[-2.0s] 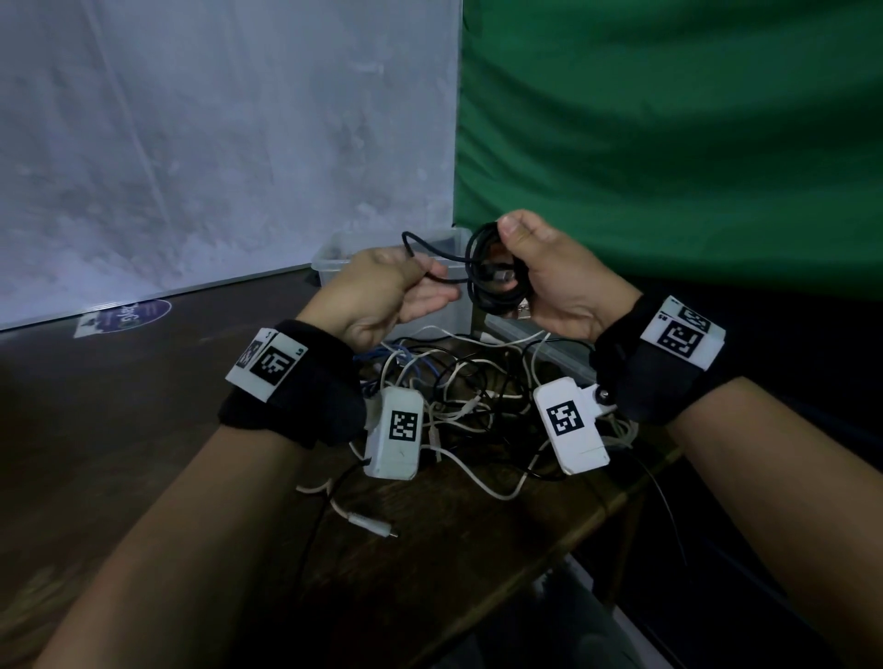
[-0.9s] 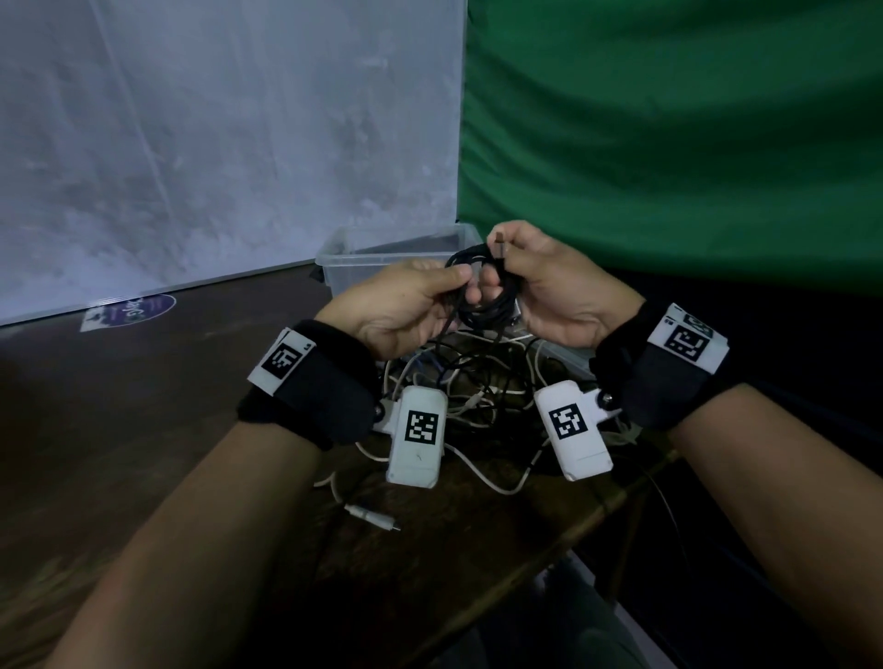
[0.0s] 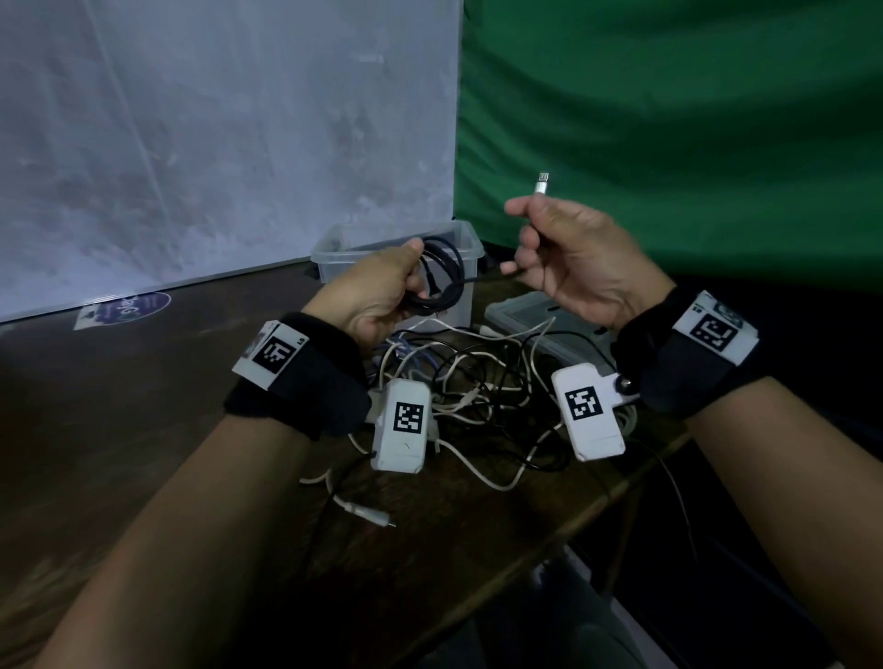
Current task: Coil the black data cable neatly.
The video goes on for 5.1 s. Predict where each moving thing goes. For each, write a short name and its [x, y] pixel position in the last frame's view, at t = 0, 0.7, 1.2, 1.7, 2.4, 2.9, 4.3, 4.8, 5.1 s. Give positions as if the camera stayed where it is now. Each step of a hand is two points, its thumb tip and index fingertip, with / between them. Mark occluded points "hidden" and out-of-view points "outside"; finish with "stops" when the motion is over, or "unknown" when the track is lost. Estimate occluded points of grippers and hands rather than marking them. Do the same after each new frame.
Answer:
black data cable: [439, 274] [452, 268] [464, 279] [473, 276] [472, 314] [488, 292] [453, 292] [459, 295] [462, 300]
left hand: [416, 240]/[417, 259] [424, 225]/[436, 251] [451, 237]/[472, 253] [472, 266]/[470, 272] [445, 230]/[443, 237] [479, 259]/[486, 278] [431, 268]/[439, 265] [444, 267]/[445, 271] [452, 268]/[447, 274]
right hand: [527, 204]/[505, 213] [501, 285]/[498, 282] [469, 263]/[466, 274] [466, 266]/[477, 272] [460, 299]/[455, 287] [475, 260]/[486, 263] [479, 262]/[484, 268] [477, 265]/[492, 280] [479, 274]/[496, 285]

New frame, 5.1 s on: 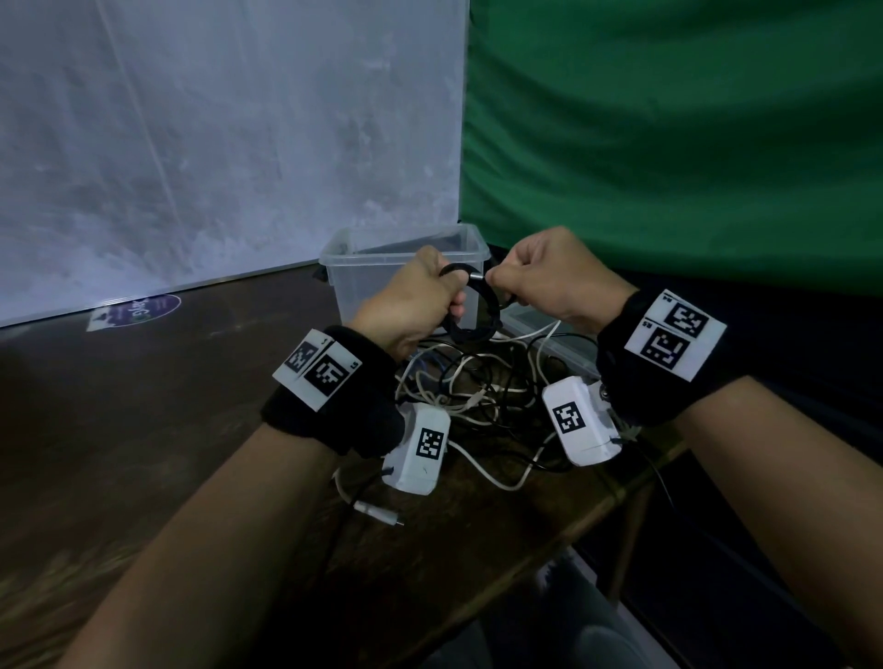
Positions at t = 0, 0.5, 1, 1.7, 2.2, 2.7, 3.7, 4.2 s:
black data cable: [469, 302] [478, 301] [481, 294] [480, 280] [481, 282] [481, 286] [490, 284] [491, 288]
left hand: [459, 271]/[454, 276] [460, 274]/[463, 273] [473, 265]/[464, 265] [466, 254]/[462, 250] [459, 243]/[477, 253] [437, 282]/[460, 266] [466, 254]/[465, 264] [469, 255]/[464, 270]
right hand: [485, 277]/[502, 287] [488, 276]/[500, 290] [484, 258]/[507, 265] [485, 261]/[499, 250] [482, 258]/[481, 262] [480, 254]/[489, 258] [507, 256]/[497, 246] [500, 254]/[494, 255]

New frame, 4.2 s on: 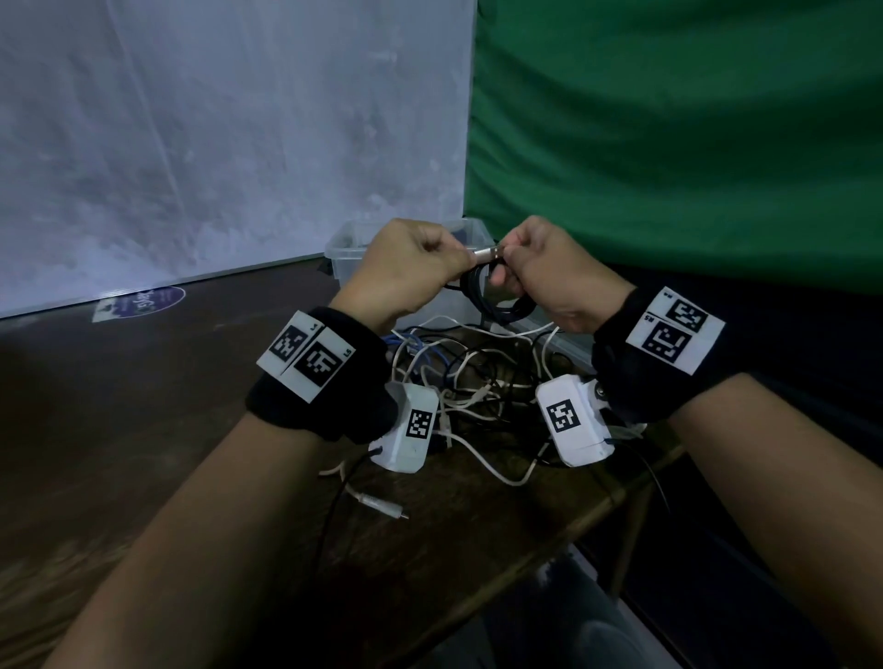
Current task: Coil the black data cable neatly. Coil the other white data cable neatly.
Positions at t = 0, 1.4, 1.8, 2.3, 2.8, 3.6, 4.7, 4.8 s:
black data cable: [498, 283] [493, 275] [494, 277] [499, 275] [496, 287] [504, 305] [524, 466] [517, 465]
white data cable: hidden hidden hidden hidden hidden hidden [475, 363] [474, 337]
left hand: [476, 249]/[472, 264] [474, 250]/[468, 245] [471, 241]/[464, 244] [492, 269]/[496, 241] [486, 266]/[491, 274] [498, 284]/[483, 286] [473, 345]/[460, 360] [468, 320]/[455, 338]
right hand: [507, 249]/[502, 249] [503, 241]/[497, 241] [493, 242]/[479, 249] [498, 246]/[506, 232] [491, 265]/[477, 239] [494, 272]/[496, 263] [523, 447]/[496, 437] [519, 443]/[489, 432]

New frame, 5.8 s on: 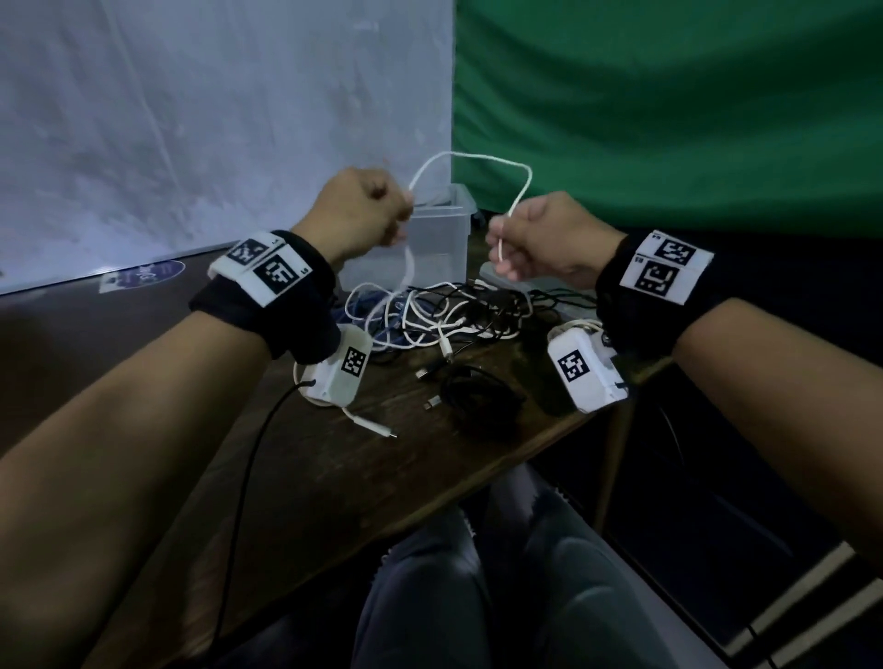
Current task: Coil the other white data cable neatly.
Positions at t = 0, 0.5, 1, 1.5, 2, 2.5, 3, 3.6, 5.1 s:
white data cable: [466, 156] [473, 187] [436, 172] [463, 136] [456, 154] [473, 187] [488, 232] [487, 205] [515, 227]
left hand: [409, 192]/[407, 210] [467, 189]/[478, 169] [366, 127]/[390, 137] [402, 218]/[405, 228] [420, 144]/[429, 164] [401, 242]/[399, 253] [465, 226]/[463, 234] [457, 230]/[455, 244] [456, 280]/[455, 294]
right hand: [491, 222]/[496, 243] [475, 197]/[471, 216] [497, 260]/[504, 273] [508, 124]/[503, 134] [482, 195]/[486, 207] [537, 128]/[533, 160] [493, 192]/[480, 206] [490, 151]/[492, 184] [515, 154]/[499, 172]

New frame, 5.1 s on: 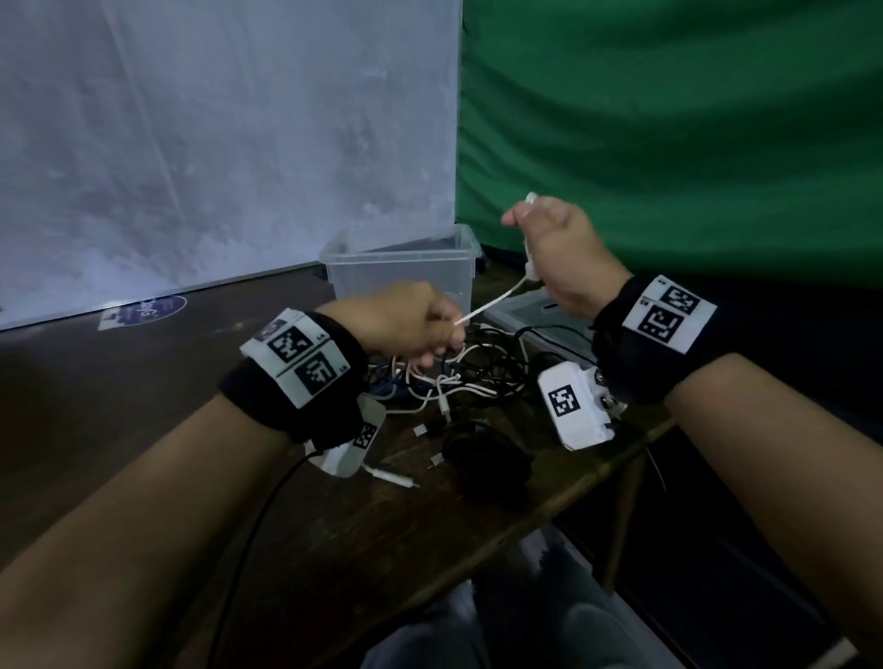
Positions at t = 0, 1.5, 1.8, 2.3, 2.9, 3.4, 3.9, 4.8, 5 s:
white data cable: [521, 280] [454, 266] [487, 266] [503, 231] [482, 266] [475, 266] [476, 270] [475, 265] [473, 261]
left hand: [460, 331]/[460, 347] [441, 256]/[439, 263] [441, 276]/[432, 293] [456, 299]/[454, 306] [457, 257]/[467, 258] [475, 270]/[479, 280] [476, 334]/[469, 317] [428, 255]/[432, 259] [448, 252]/[462, 259]
right hand: [521, 206]/[506, 225] [463, 267]/[479, 302] [489, 222]/[509, 251] [526, 181]/[517, 210] [485, 226]/[479, 246] [491, 225]/[491, 244] [466, 221]/[481, 245] [481, 224]/[483, 241] [481, 219]/[483, 237]

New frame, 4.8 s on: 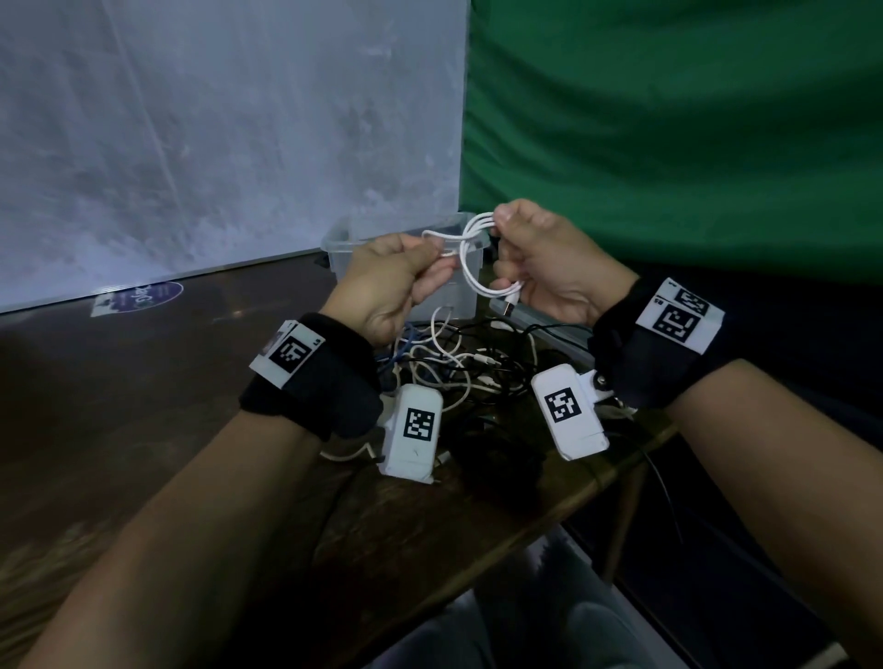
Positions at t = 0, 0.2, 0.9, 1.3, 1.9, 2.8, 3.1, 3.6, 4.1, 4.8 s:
white data cable: [487, 255] [486, 251] [493, 247] [476, 245] [483, 227] [455, 260] [452, 260] [477, 232] [481, 240] [468, 249]
left hand: [437, 244]/[442, 248] [460, 241]/[474, 249] [487, 311]/[481, 289] [463, 307]/[449, 297] [474, 268]/[478, 247] [464, 278]/[475, 273] [467, 281]/[464, 273] [469, 265]/[464, 253] [475, 269]/[475, 265] [467, 267]/[471, 273]
right hand: [495, 212]/[497, 230] [495, 207]/[497, 225] [513, 199]/[510, 221] [495, 206]/[493, 222] [501, 195]/[493, 214] [471, 247]/[465, 245] [468, 249]/[462, 249] [498, 225]/[492, 227] [499, 231]/[491, 235] [483, 239]/[481, 243]

